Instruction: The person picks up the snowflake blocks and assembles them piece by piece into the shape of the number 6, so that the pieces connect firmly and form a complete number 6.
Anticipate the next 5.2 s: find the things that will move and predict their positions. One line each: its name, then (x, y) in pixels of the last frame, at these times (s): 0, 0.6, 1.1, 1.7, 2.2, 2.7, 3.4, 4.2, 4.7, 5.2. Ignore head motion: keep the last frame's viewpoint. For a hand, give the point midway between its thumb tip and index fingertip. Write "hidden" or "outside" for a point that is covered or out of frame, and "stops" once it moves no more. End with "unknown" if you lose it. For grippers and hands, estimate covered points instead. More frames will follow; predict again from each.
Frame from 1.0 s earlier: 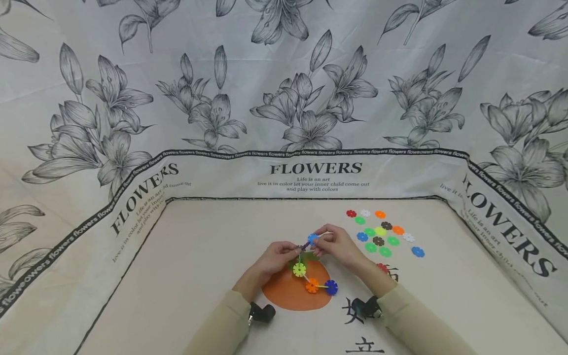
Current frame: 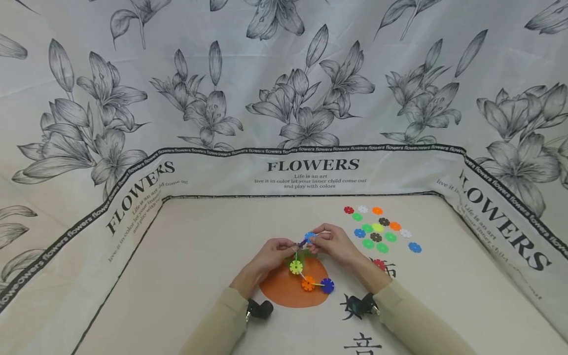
multicolored snowflake block chain: (302, 275) (303, 276) (309, 280) stops
light blue snowflake block: (309, 238) (308, 238) (299, 246) (299, 246) (298, 247) (298, 247) (298, 246) (298, 247) stops
blue snowflake block: (359, 233) (359, 233) (359, 233) (359, 233) (359, 233) (336, 233) (306, 240) stops
right hand: (319, 236) (316, 236) (310, 240) (367, 229) (369, 232) (345, 232) (316, 236) (312, 239) (312, 240) (327, 235)

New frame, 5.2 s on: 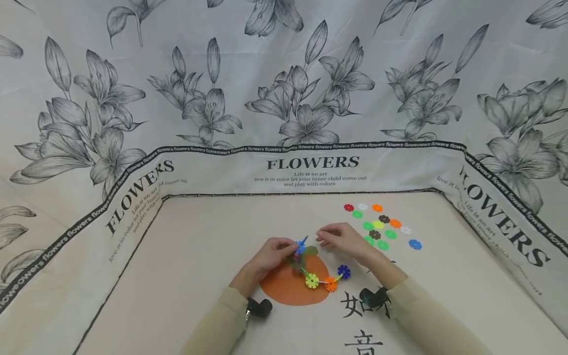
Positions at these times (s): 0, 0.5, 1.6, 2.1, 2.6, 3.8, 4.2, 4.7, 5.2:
light blue snowflake block: (299, 248) (299, 248) (299, 248) (299, 248) (299, 247) (293, 258) (295, 259) (295, 261) (297, 264)
green snowflake block: (369, 240) (369, 240) (337, 232) (313, 232) (310, 234) (299, 240) (299, 243) stops
right hand: (327, 233) (377, 237) (346, 229) (325, 229) (322, 231) (311, 237) (356, 227) (383, 233) (375, 232)

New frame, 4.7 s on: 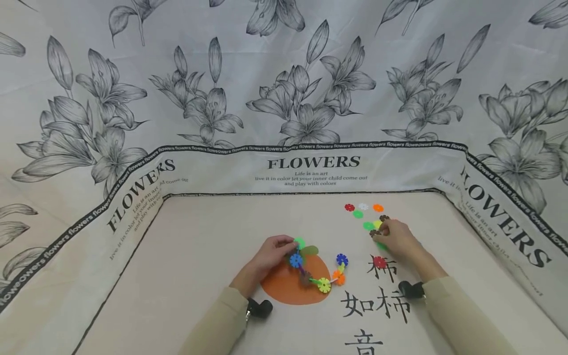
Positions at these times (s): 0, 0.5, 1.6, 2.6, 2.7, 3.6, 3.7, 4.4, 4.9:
brown snowflake block: (374, 234) (366, 230) (308, 238) stops
green snowflake block: (368, 226) (368, 226) (368, 226) (368, 226) (368, 226) (368, 226) (369, 225) (367, 226) (335, 226)
right hand: (384, 233) (376, 232) (320, 235) (313, 239) (313, 239) (376, 222) (377, 224) (374, 225) (343, 222)

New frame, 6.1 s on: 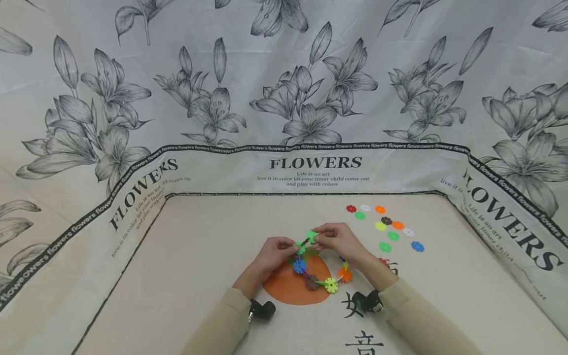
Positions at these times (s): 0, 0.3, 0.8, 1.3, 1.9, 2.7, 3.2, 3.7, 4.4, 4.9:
multicolored snowflake block chain: (316, 283) (316, 285) (317, 288) (318, 289) (319, 291) (319, 292) (321, 294) (322, 294) (323, 293) (321, 288)
light blue snowflake block: (299, 266) (300, 272) (300, 279) (301, 282) (301, 283) (302, 284) (304, 288) (306, 288) (307, 287) (311, 285)
green snowflake block: (300, 248) (297, 254) (294, 260) (294, 262) (295, 263) (294, 266) (295, 270) stops
green snowflake block: (311, 237) (305, 238) (300, 243) (302, 246) stops
green snowflake block: (385, 247) (385, 247) (385, 247) (385, 247) (385, 246) (352, 240) (321, 244) (310, 248) stops
right hand: (322, 234) (316, 235) (324, 233) (394, 239) (394, 245) (360, 240) (331, 242) (320, 245) (316, 246) (342, 221)

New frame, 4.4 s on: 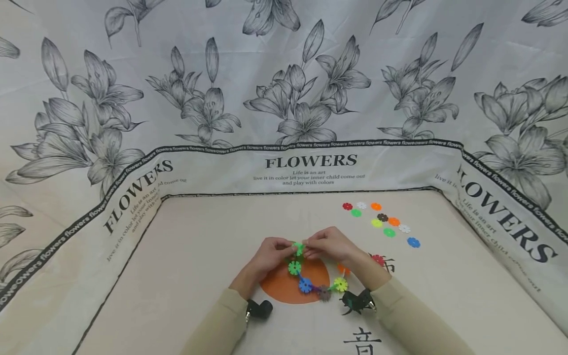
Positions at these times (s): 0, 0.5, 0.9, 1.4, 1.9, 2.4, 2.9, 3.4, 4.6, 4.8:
green snowflake block: (356, 212) (355, 212) (355, 211) (350, 218) (320, 235) (311, 242) (307, 241) stops
right hand: (313, 244) (338, 219) (366, 213) (359, 217) (330, 233) (322, 238) (318, 239) (318, 238) (398, 232) (400, 232)

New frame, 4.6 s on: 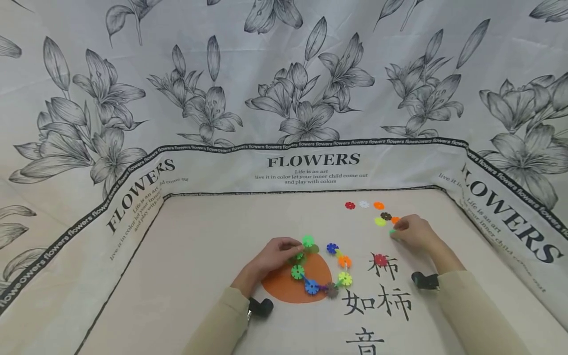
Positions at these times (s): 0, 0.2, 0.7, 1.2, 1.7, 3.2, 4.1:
green snowflake block: (393, 234) (394, 232) (381, 228) (329, 238) (320, 240) (313, 248) (314, 248)
right hand: (401, 231) (403, 232) (387, 232) (339, 243) (331, 245) (333, 252) (330, 252)

